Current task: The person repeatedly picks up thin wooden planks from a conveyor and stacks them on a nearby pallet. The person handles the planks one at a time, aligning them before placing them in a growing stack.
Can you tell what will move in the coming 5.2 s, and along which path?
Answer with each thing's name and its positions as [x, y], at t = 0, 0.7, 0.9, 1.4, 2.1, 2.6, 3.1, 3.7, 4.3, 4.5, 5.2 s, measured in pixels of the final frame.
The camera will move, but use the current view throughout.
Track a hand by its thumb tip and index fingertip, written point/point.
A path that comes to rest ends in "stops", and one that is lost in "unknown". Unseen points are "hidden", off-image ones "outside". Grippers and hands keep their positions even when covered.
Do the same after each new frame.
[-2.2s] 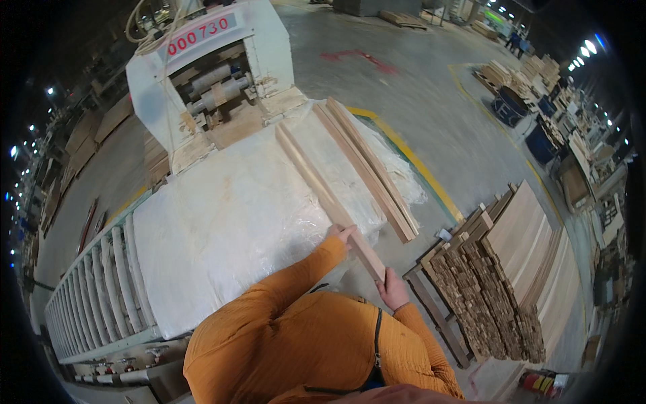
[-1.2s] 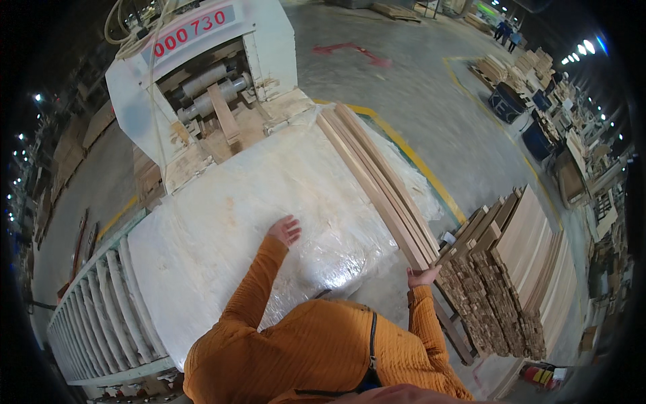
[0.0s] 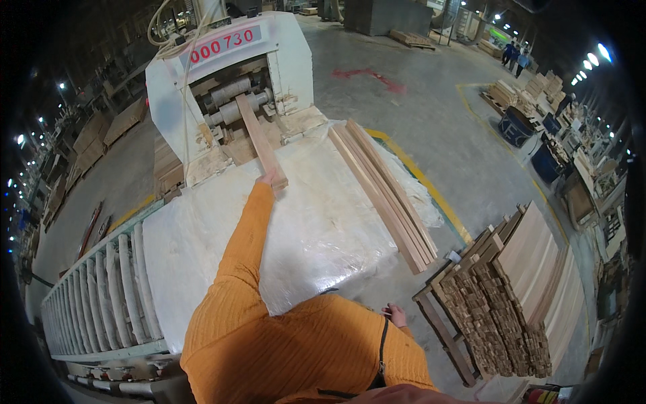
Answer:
pair of thin wooden planks: [260, 140] [324, 225] [333, 251] [334, 262] [342, 226] [374, 212] [366, 203] [371, 198] stops
pair of thin wooden planks: hidden hidden hidden hidden hidden [260, 117] [260, 117] [260, 117] [260, 136] [262, 140] [334, 242]
left hand: [275, 165]/[278, 171] [341, 279]/[351, 281] [354, 309]/[358, 321] [349, 280]/[354, 284] [382, 273]/[375, 272] [403, 233]/[391, 248] [390, 220]/[379, 238] [251, 184]/[264, 190] [273, 148]/[270, 159] [278, 156]/[273, 167] [357, 287]/[358, 287]
right hand: [390, 303]/[387, 303] [382, 290]/[370, 293] [358, 306]/[353, 307] [374, 309]/[363, 313] [390, 317]/[398, 305] [435, 274]/[437, 274] [438, 256]/[426, 256] [440, 254]/[431, 251] [446, 270]/[437, 266] [438, 291]/[433, 289] [373, 290]/[357, 298]

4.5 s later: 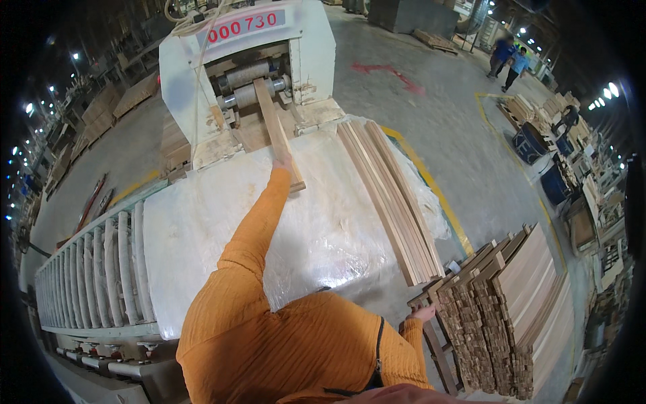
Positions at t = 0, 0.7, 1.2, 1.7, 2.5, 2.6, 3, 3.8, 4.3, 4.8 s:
pair of thin wooden planks: [277, 131] [341, 247] [337, 253] [342, 245] [375, 211] [375, 209] [372, 201] [377, 209] stops
pair of thin wooden planks: hidden hidden hidden hidden [261, 107] [261, 107] [261, 107] [270, 124] [294, 169] [331, 233]
left hand: [291, 148]/[284, 158] [358, 293]/[358, 291] [349, 294]/[354, 291] [365, 281]/[352, 272] [391, 248]/[385, 247] [380, 241]/[377, 239] [255, 140]/[261, 143] [286, 143]/[277, 151] [312, 198]/[300, 204] [345, 298]/[350, 299]
right hand: [436, 303]/[432, 301] [373, 296]/[356, 302] [364, 309]/[366, 305] [368, 321]/[377, 307] [433, 295]/[422, 291] [433, 292]/[422, 287] [434, 281]/[421, 275] [386, 316]/[381, 317] [377, 307]/[372, 309] [351, 302]/[341, 306]

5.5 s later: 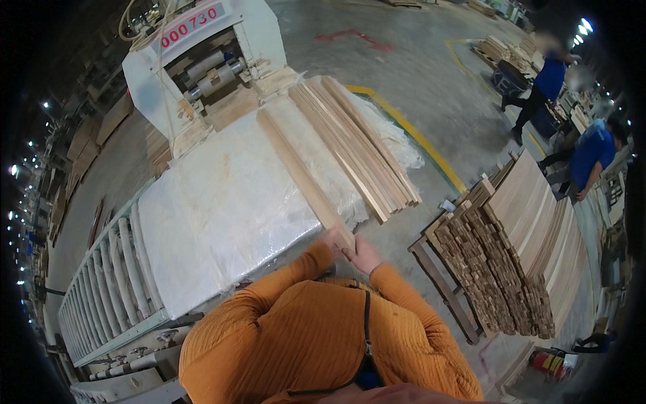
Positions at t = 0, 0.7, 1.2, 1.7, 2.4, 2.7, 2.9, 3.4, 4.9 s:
pair of thin wooden planks: [304, 179] [330, 155] [326, 153] [332, 157] stops
pair of thin wooden planks: hidden [217, 76] [217, 76] [227, 84] [234, 95] [235, 102] [242, 111] [300, 176] [307, 149]
left hand: [339, 227]/[345, 228] [358, 192]/[347, 185] [266, 131]/[264, 124] [274, 107]/[271, 103] [283, 116]/[278, 110] [282, 125]/[277, 119] [277, 140]/[273, 133] [316, 210]/[323, 217] [341, 211]/[342, 209]
right hand: [345, 249]/[354, 246] [381, 223]/[391, 219] [406, 215]/[393, 211] [404, 223]/[389, 215] [383, 240]/[375, 243] [389, 255]/[383, 258] [388, 265]/[382, 267] [359, 244]/[350, 249] [349, 239]/[356, 227]

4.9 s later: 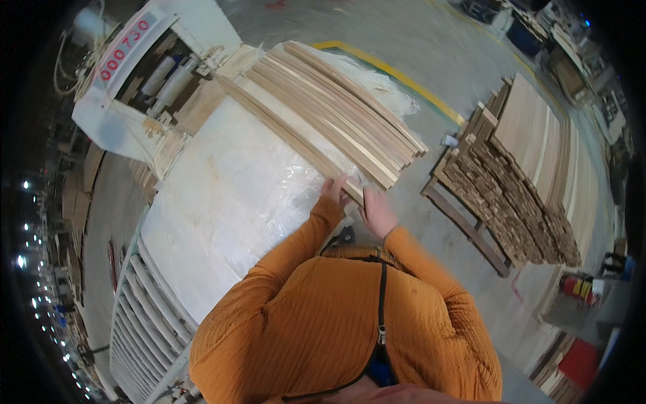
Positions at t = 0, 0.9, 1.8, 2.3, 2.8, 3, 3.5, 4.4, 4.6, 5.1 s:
pair of thin wooden planks: [289, 134] [314, 127] hidden hidden hidden hidden hidden hidden hidden hidden
wide bundle of wooden planks: hidden [321, 124] [321, 127] [324, 126] [330, 134] [344, 148] [341, 149] [334, 137] [335, 142] [422, 220]
left hand: [346, 181]/[345, 178] [344, 155]/[347, 171] [339, 155]/[342, 172] [337, 153]/[336, 169] [346, 165]/[340, 175] [361, 187]/[352, 193] [360, 193]/[358, 203] [355, 186]/[366, 194] [331, 170]/[356, 171] [365, 194]/[371, 173]
right hand: [362, 209]/[366, 195] [400, 162]/[392, 164] [398, 168]/[390, 166] [399, 163]/[390, 162] [401, 175]/[394, 175] [415, 195]/[407, 194] [412, 171]/[404, 174] [382, 228]/[395, 186] [388, 235]/[398, 192] [463, 302]/[481, 262]

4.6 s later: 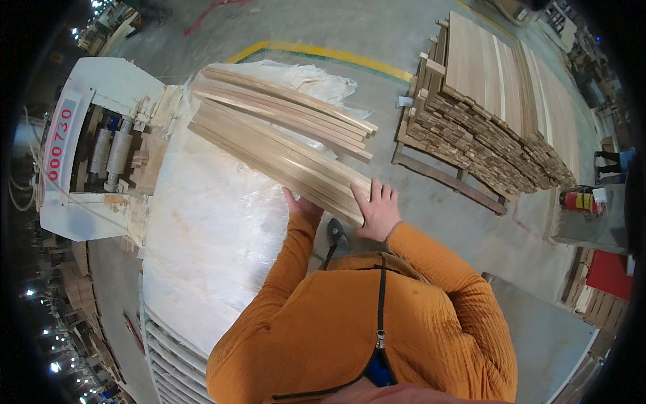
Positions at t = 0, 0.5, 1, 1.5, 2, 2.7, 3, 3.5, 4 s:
wide bundle of wooden planks: [277, 159] [391, 212] [494, 143] [526, 93] [518, 97] [526, 91] [520, 84] stops
left hand: [286, 184]/[312, 174] [324, 201]/[324, 175] [460, 105]/[463, 94] [521, 79]/[516, 87] [512, 91]/[509, 97] [517, 83]/[514, 89] [518, 110]/[509, 101] [433, 162]/[430, 161] [398, 168]/[396, 165]
right hand: [364, 230]/[358, 184] [461, 275]/[467, 231] [508, 249]/[517, 213] [524, 166]/[516, 156] [516, 172]/[502, 163] [527, 153]/[517, 143] [523, 174]/[512, 171] [503, 201]/[491, 204] [480, 186]/[467, 188]

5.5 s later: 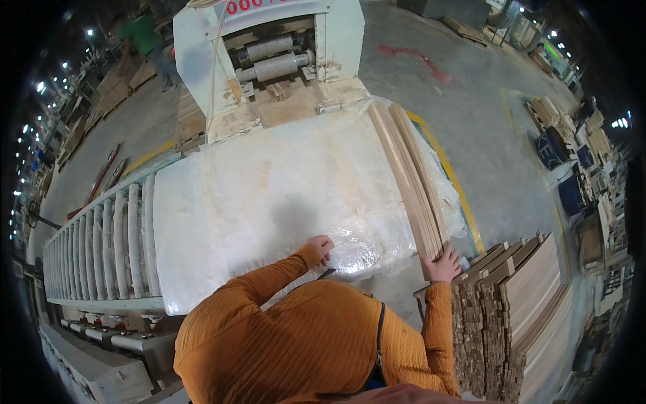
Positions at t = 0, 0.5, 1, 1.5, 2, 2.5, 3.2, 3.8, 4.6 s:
narrow bundle of wooden planks: [413, 180] [416, 189] [446, 270] [508, 329] [540, 321] [545, 316] [551, 317] [544, 313] hidden
left hand: [333, 245]/[333, 250] [336, 243]/[335, 246] [409, 228]/[427, 229] [500, 280]/[504, 285] [544, 301]/[532, 304] [545, 301]/[535, 295] [531, 325]/[529, 317] [436, 261]/[432, 265] [276, 124]/[275, 133]
right hand: [426, 257]/[454, 242] [423, 264]/[445, 238] [438, 356]/[465, 328] outside/[466, 396] [477, 386]/[467, 375] [495, 362]/[487, 350] [504, 361]/[499, 352] [439, 376]/[427, 374] [399, 292]/[399, 287]

